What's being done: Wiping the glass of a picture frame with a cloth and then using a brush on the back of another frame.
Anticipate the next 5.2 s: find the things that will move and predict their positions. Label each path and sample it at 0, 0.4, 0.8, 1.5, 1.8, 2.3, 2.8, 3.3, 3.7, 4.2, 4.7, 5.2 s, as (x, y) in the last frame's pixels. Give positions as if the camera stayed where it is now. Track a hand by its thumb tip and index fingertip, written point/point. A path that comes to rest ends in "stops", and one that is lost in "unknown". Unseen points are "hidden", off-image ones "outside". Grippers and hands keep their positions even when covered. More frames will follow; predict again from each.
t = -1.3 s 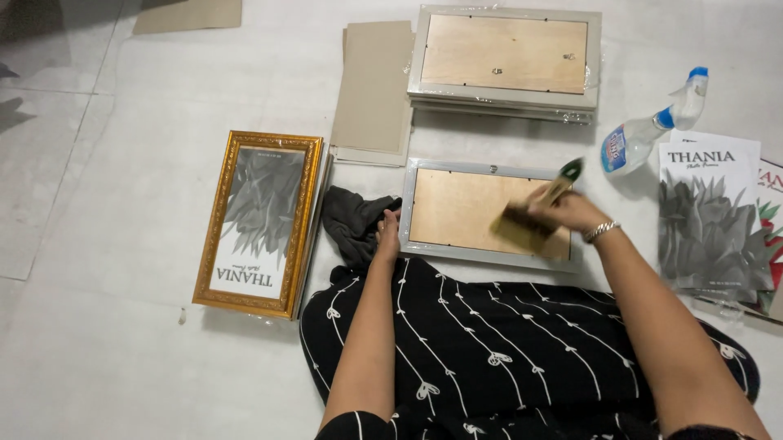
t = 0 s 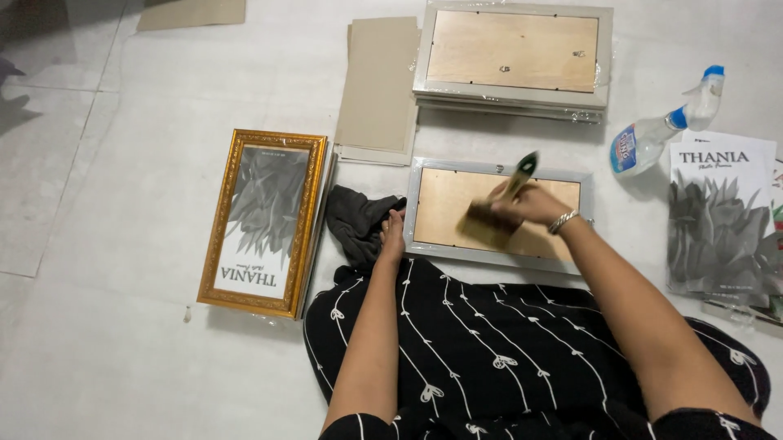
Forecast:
wide paintbrush with green-tipped handle: (499, 205) (493, 187) (507, 163) (480, 164) (452, 202) (486, 148) (459, 187) (450, 195) (457, 161) (435, 205) (438, 198) (474, 162)
right hand: (490, 214)/(491, 198) (480, 189)/(489, 178) (494, 167)/(502, 154) (468, 164)/(478, 154) (442, 204)/(447, 194) (472, 154)/(481, 139) (447, 187)/(453, 175) (445, 200)/(448, 188) (439, 165)/(451, 154) (428, 208)/(433, 199) (435, 198)/(440, 189) (463, 160)/(473, 146)

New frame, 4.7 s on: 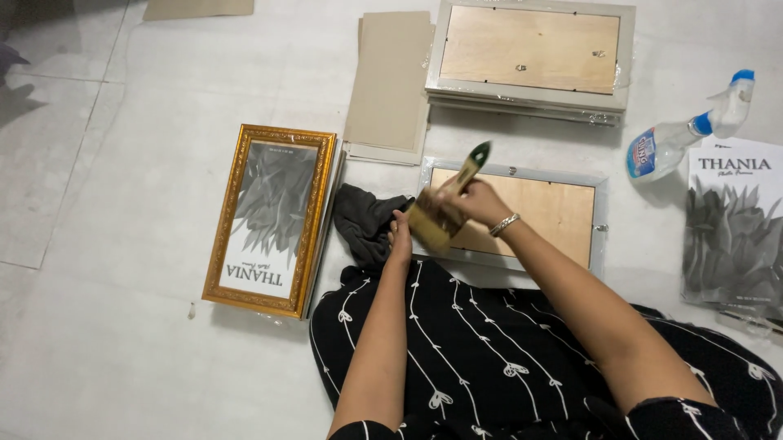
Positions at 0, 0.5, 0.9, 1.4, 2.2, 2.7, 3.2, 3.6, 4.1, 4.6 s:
wide paintbrush with green-tipped handle: (447, 199) (484, 163) (583, 191) (590, 227) (477, 224) (614, 248) (464, 239) (480, 238) (642, 252) (614, 216)
right hand: (443, 199)/(449, 190) (473, 161)/(483, 147) (567, 186)/(577, 178) (581, 224)/(591, 204) (459, 221)/(465, 205) (603, 246)/(609, 231) (449, 241)/(452, 226) (461, 237)/(465, 220) (630, 248)/(643, 231) (607, 219)/(613, 205)

